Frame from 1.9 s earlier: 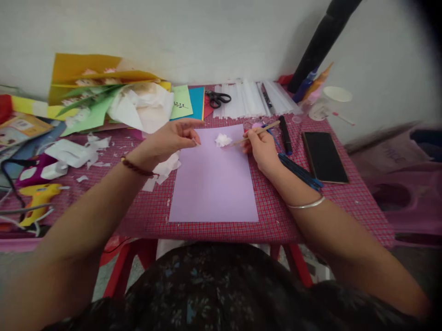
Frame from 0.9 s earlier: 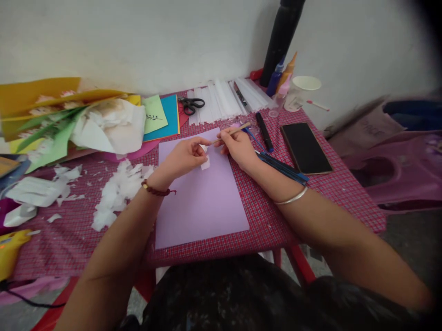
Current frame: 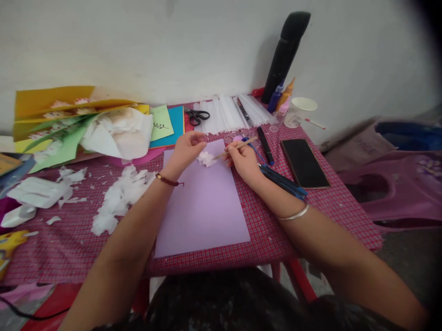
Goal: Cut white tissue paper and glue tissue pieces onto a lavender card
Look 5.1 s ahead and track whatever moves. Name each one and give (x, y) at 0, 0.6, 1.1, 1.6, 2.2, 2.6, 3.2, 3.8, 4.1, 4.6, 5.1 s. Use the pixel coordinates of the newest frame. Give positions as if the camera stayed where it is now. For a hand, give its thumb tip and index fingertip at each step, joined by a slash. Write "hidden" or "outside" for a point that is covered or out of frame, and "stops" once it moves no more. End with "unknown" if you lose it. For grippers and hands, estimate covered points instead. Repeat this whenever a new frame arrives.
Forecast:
left hand: (205, 146)/(205, 139) (194, 148)/(196, 146) (195, 146)/(194, 147) (191, 138)/(192, 149) (207, 158)/(208, 154) (205, 152)/(206, 153) (200, 154)/(204, 150) (205, 158)/(209, 157) (209, 161)/(214, 160) (206, 160)/(210, 163) (202, 156)/(210, 147)

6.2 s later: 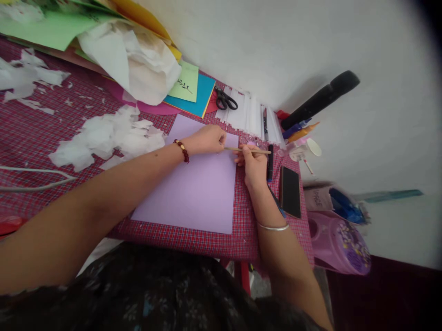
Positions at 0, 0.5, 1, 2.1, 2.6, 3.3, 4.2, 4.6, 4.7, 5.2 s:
wooden stick: (248, 151) (252, 150) (247, 151) (243, 157) (242, 158) (241, 154) (247, 154) (252, 153) (252, 155) (247, 159)
small white tissue piece: hidden (226, 138) hidden (223, 153) (220, 154) (221, 149) (197, 153) (185, 145) (186, 143) hidden
left hand: (219, 148)/(220, 150) (216, 140)/(227, 135) (213, 117)/(218, 112) (218, 149)/(228, 150) (217, 154)/(225, 151) (216, 161)/(226, 148) (208, 130)/(195, 134) (193, 106)/(178, 133) (196, 115)/(181, 132) (212, 145)/(198, 150)
right hand: (244, 144)/(241, 147) (250, 144)/(247, 147) (240, 145)/(238, 147) (232, 151)/(232, 157) (231, 151)/(228, 155) (233, 156)/(235, 160) (242, 152)/(236, 150) (247, 150)/(242, 149) (244, 150)/(241, 150) (237, 153)/(236, 150)

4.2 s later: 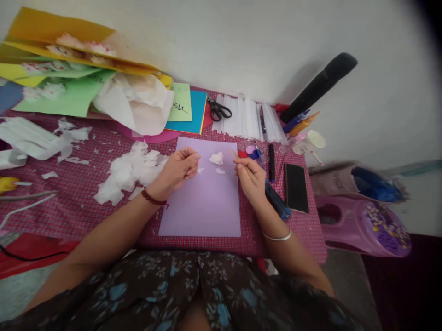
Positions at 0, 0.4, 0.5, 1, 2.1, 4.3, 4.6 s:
wooden stick: (244, 165) (249, 163) (249, 164) (245, 169) (243, 176) (241, 177) (229, 189)
small white tissue piece: (200, 171) (189, 165) (190, 163) hidden (180, 198) stops
left hand: (204, 157)/(194, 161) (188, 138)/(180, 162) (192, 144)/(183, 160) (210, 165)/(200, 172) (162, 162)/(194, 174) unknown
right hand: (238, 165)/(234, 164) (243, 161)/(240, 160) (241, 162)/(239, 161) (235, 166)/(234, 162) (234, 170)/(221, 171) (221, 175)/(212, 175) (214, 188)/(205, 181)

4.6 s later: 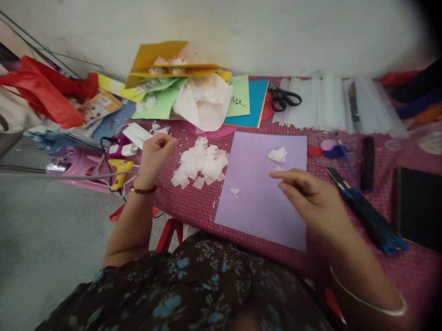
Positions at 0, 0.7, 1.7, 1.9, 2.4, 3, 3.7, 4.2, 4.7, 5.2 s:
wooden stick: (300, 190) (319, 175) (292, 181) (289, 178) (349, 170) (338, 147) (329, 148) (322, 152) (311, 155) (312, 162)
white tissue square: hidden (203, 142) (271, 183) (271, 181) (263, 150) (267, 136) (271, 146) (271, 140) stops
left hand: (176, 139)/(175, 147) (203, 143)/(203, 142) (273, 188)/(262, 192) (272, 184)/(265, 188) (261, 151)/(254, 147) (264, 135)/(262, 136) (272, 139)/(270, 139) (269, 138)/(267, 138) (270, 139)/(266, 134) (268, 139)/(266, 139)
right hand: (279, 186)/(269, 178) (317, 157)/(301, 166) (269, 182)/(273, 186) (271, 180)/(278, 187) (381, 147)/(326, 163) (326, 139)/(318, 146) (316, 143)/(309, 152) (319, 146)/(310, 152) (304, 149)/(300, 156) (301, 156)/(297, 163)

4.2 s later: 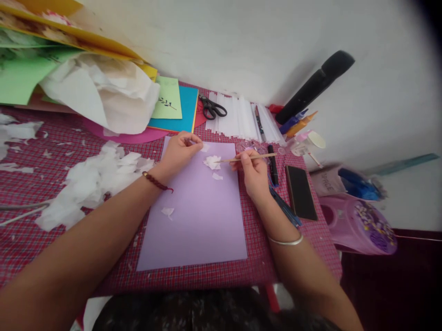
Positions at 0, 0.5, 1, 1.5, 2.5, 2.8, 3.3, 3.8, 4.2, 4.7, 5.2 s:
wooden stick: (246, 158) (238, 161) (240, 168) (241, 160) (250, 161) (247, 160) (247, 158) (246, 156) (253, 155) (264, 157) (270, 158)
white tissue square: (204, 147) (203, 148) (203, 148) (204, 148) (202, 150) (203, 150) (204, 150) (201, 152) (224, 165) (215, 164) (220, 164)
left hand: (202, 145)/(200, 146) (203, 146)/(198, 141) (201, 146)/(198, 146) (202, 148)/(199, 146) (201, 147)/(198, 144) (201, 147)/(199, 143) (201, 148)/(200, 148) (201, 149)/(199, 144) (230, 162)/(222, 159) (221, 158)/(218, 160) (221, 163)/(224, 157)
right hand: (243, 152)/(238, 159) (233, 156)/(230, 162) (231, 163)/(229, 170) (236, 155)/(233, 160) (246, 154)/(244, 162) (242, 152)/(240, 159) (244, 151)/(241, 160) (240, 149)/(236, 156) (245, 146)/(241, 154) (265, 145)/(254, 155) (270, 146)/(257, 156)

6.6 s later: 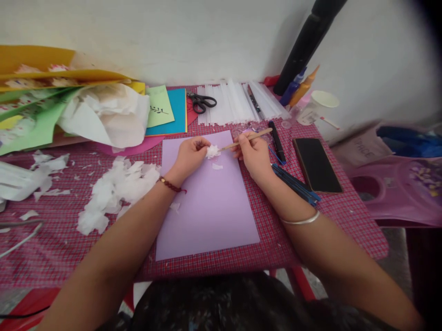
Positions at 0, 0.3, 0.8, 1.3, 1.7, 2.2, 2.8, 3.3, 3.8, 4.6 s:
wooden stick: (245, 140) (247, 140) (250, 140) (246, 144) (246, 144) (247, 144) (245, 142) (240, 140) (256, 137) (244, 144)
white tissue square: hidden hidden hidden hidden hidden (137, 178) (194, 145) (199, 152) (218, 153) (212, 151)
left hand: (205, 151)/(211, 148) (205, 148)/(209, 148) (208, 140)/(210, 147) (144, 144)/(142, 150) (142, 202)/(160, 189) (143, 177)/(144, 178) (200, 147)/(193, 141) (199, 152)/(196, 149) (213, 156)/(218, 147) (206, 142)/(206, 138)
right hand: (237, 131)/(236, 143) (239, 132)/(238, 142) (241, 130)/(241, 142) (241, 140)/(236, 145) (237, 140)/(234, 148) (239, 135)/(238, 144) (234, 134)/(234, 144) (232, 134)/(231, 142) (249, 124)/(247, 136) (234, 136)/(234, 146)

